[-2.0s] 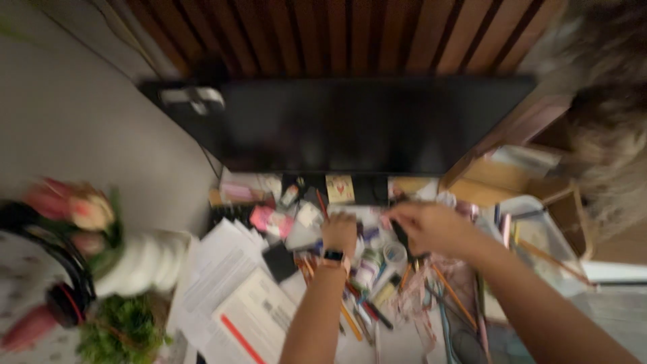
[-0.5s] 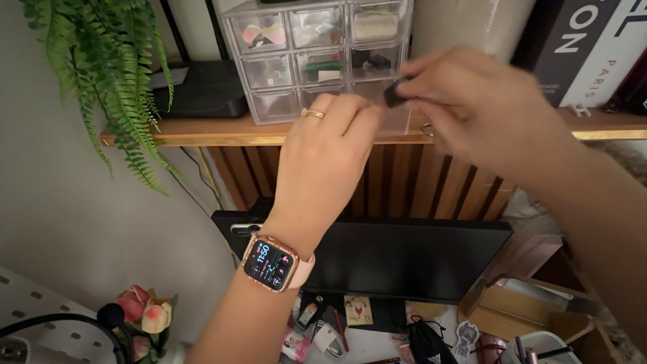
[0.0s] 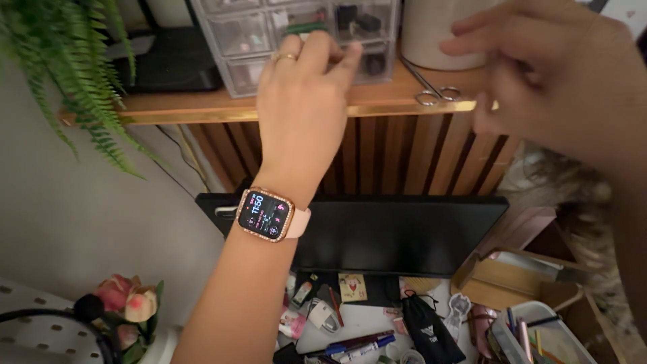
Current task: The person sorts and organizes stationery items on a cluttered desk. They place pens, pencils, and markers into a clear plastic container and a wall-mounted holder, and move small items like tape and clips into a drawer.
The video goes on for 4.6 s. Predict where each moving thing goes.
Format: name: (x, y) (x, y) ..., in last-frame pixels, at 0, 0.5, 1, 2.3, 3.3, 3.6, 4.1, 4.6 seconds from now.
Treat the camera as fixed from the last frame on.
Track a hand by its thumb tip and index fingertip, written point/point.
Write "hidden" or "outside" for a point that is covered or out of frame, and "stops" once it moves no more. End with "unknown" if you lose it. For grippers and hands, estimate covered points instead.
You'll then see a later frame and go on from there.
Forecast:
small clear plastic drawer: (368, 65) hidden hidden hidden (186, 96) (186, 96) hidden hidden
slim dark pen with silver band: hidden hidden hidden hidden (271, 305) (204, 179) outside outside
left hand: (339, 71)/(354, 41) (378, 272)/(379, 263) (345, 341)/(350, 337) outside (276, 323)/(270, 310) (200, 200)/(187, 180) (19, 309)/outside outside
right hand: (493, 59)/(464, 41) (503, 313)/(489, 288) outside outside (284, 287)/(274, 278) (254, 159)/(238, 142) (29, 257)/(11, 234) outside

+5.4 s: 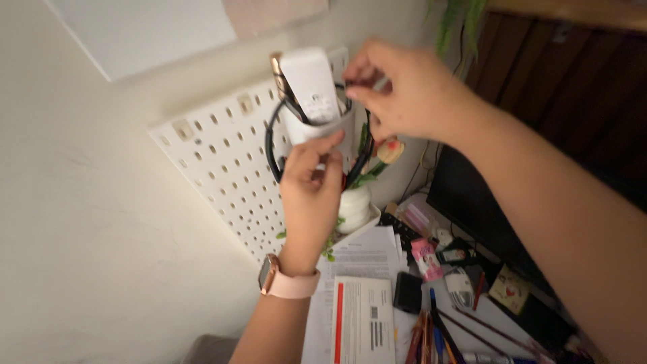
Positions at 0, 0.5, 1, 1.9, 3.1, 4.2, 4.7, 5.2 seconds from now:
slim dark pen with silver band: (344, 89) hidden hidden hidden (402, 109) stops
thick rose-gold pen: (425, 339) (425, 339) (425, 339) (488, 328) (509, 83) (381, 63) (384, 64) (392, 48)
white remote control: (311, 85) (311, 85) (311, 85) (311, 85) (311, 85) (327, 91) (345, 70) (350, 61)
left hand: (337, 156)/(340, 136) (379, 220)/(384, 214) outside/(441, 363) (469, 338)/(469, 321) (395, 206)/(371, 183) (357, 121)/(340, 104) (379, 114)/(370, 90) (383, 100)/(372, 78)
right hand: (354, 97)/(356, 78) (442, 166)/(445, 159) (501, 342)/(494, 334) (492, 346)/(488, 330) (520, 103)/(547, 77) (385, 52)/(399, 36) (409, 66)/(395, 36) (445, 56)/(444, 42)

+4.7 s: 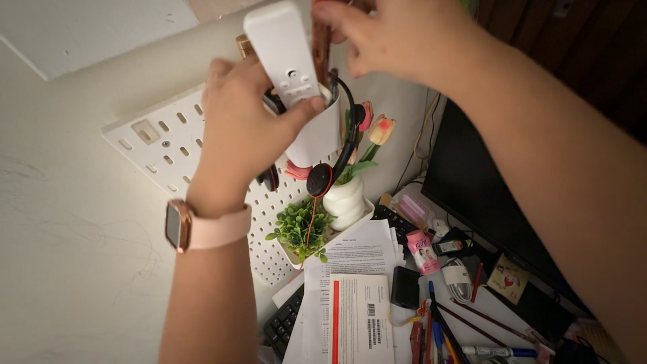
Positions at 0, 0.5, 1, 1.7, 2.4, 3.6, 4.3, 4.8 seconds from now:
thick rose-gold pen: (321, 45) (331, 26) (328, 55) (323, 55) (328, 63) (334, 63) hidden hidden
white remote control: (284, 56) (287, 46) (262, 33) (268, 35) (303, 35) (307, 48) hidden hidden
left hand: (316, 105)/(301, 77) (318, 89)/(302, 63) (298, 52)/(277, 31) (299, 64)/(244, 16) (287, 104)/(281, 104) (286, 77)/(282, 55) unknown
right hand: (347, 46)/(325, 11) (389, 31)/(386, 15) (343, 46)/(343, 27) (321, 38)/(326, 29) (334, 65)/(323, 22) (316, 47)/(333, 35) (413, 149)/(418, 115) (510, 332)/(496, 311)

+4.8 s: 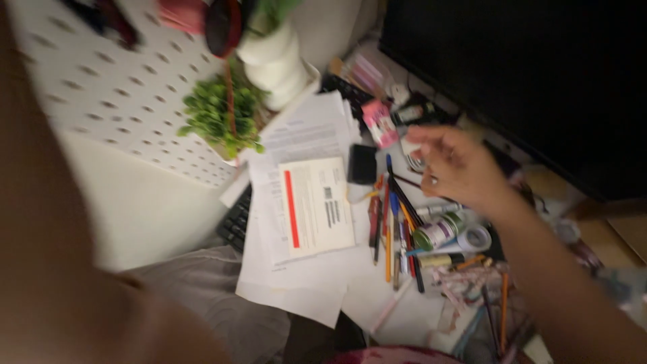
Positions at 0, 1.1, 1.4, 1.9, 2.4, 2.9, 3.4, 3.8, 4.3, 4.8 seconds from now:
pale yellow highlighter with black cap: (440, 260) (440, 260) (440, 260) (440, 260) (440, 260) (440, 260) (440, 260) (472, 255) (468, 258) outside
left hand: (157, 94)/(155, 88) (436, 275)/(424, 249) (437, 274)/(424, 246) (433, 275)/(425, 251) (430, 296)/(425, 271) (487, 342)/(472, 321) (532, 354)/(521, 327) (502, 298)/(502, 284) (510, 306)/(506, 287) outside
right hand: (423, 151)/(412, 137) (468, 250)/(457, 237) (465, 247)/(454, 232) (465, 252)/(452, 235) (493, 267)/(472, 247) (576, 266)/(546, 244) (598, 278)/(568, 263) (628, 284)/(586, 256) outside outside

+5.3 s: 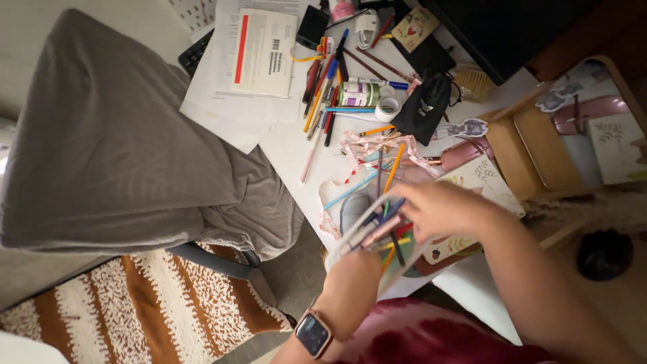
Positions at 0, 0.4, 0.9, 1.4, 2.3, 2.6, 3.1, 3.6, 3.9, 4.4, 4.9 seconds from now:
clear plastic container: (376, 235) (365, 256) (350, 224) (311, 171) (339, 160) stops
pale pink pen: (310, 158) (310, 158) (310, 158) (300, 149) (276, 131) (309, 142) (375, 122) (364, 133) (358, 139) hidden hidden
thick metallic pink pen: (382, 231) (373, 239) (366, 214) (321, 161) (348, 147) (348, 147) (348, 147) (346, 140) (352, 148) (354, 130) (355, 138)
left hand: (369, 273)/(371, 269) (362, 269)/(354, 242) (364, 237)/(345, 205) (306, 175)/(306, 153) (278, 153)/(279, 149) (299, 152)/(299, 138) (339, 165)/(336, 161) (344, 174)/(351, 128) (336, 182)/(340, 142) (353, 141)/(359, 145) (345, 156)/(338, 157)
right hand: (409, 226)/(389, 202) (391, 229)/(376, 211) (380, 203)/(369, 180) (328, 140)/(324, 127) (364, 127)/(363, 91) (338, 142)/(319, 119) (368, 134)/(374, 119) (365, 127)/(363, 114) (367, 130)/(364, 118) (382, 137)/(363, 117) (372, 170)/(357, 142)

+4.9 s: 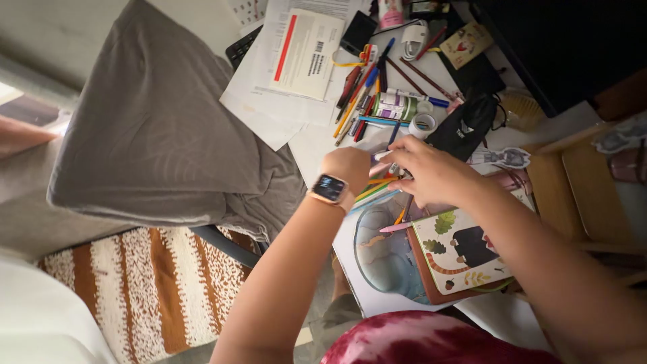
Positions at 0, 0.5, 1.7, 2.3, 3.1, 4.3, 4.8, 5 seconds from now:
white marker with blue cap: (419, 97) (419, 97) (419, 97) (419, 97) (419, 97) (413, 88) (398, 137) (390, 151)
short orange pencil: (406, 147) (406, 147) (406, 147) (406, 147) (406, 147) (406, 147) (388, 172) (386, 174)
left hand: (369, 170)/(363, 170) (365, 177)/(363, 174) (390, 176)/(396, 163) (389, 164)/(391, 154) (402, 189)/(413, 180) (412, 189)/(417, 154) (428, 185)/(421, 164) (412, 191)/(414, 170)
right hand: (394, 190)/(384, 159) (399, 178)/(389, 163) (408, 157)/(399, 145) (408, 183)/(399, 152) (410, 159)/(406, 138) (437, 110)/(429, 84) (395, 150)/(388, 145) (399, 149)/(395, 144)

